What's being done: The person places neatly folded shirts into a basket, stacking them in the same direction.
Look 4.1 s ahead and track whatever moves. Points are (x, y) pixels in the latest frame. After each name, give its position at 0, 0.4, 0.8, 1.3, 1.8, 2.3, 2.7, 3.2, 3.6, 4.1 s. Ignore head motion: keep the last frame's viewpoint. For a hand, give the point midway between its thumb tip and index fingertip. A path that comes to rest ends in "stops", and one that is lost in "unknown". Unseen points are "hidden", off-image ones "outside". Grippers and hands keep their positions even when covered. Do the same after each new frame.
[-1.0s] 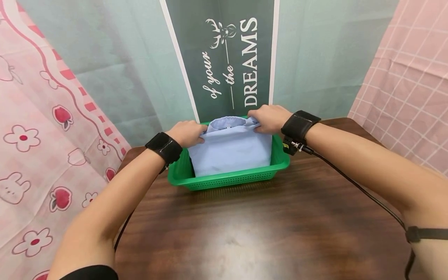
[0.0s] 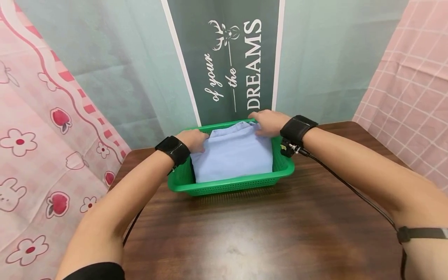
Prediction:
left hand: (209, 145) (205, 148) (208, 155) (209, 157) (232, 160) (236, 159) (229, 163) (227, 156) (209, 167) (222, 124)
right hand: (257, 125) (261, 132) (257, 139) (255, 143) (240, 152) (239, 153) (248, 157) (247, 152) (249, 156) (239, 125)

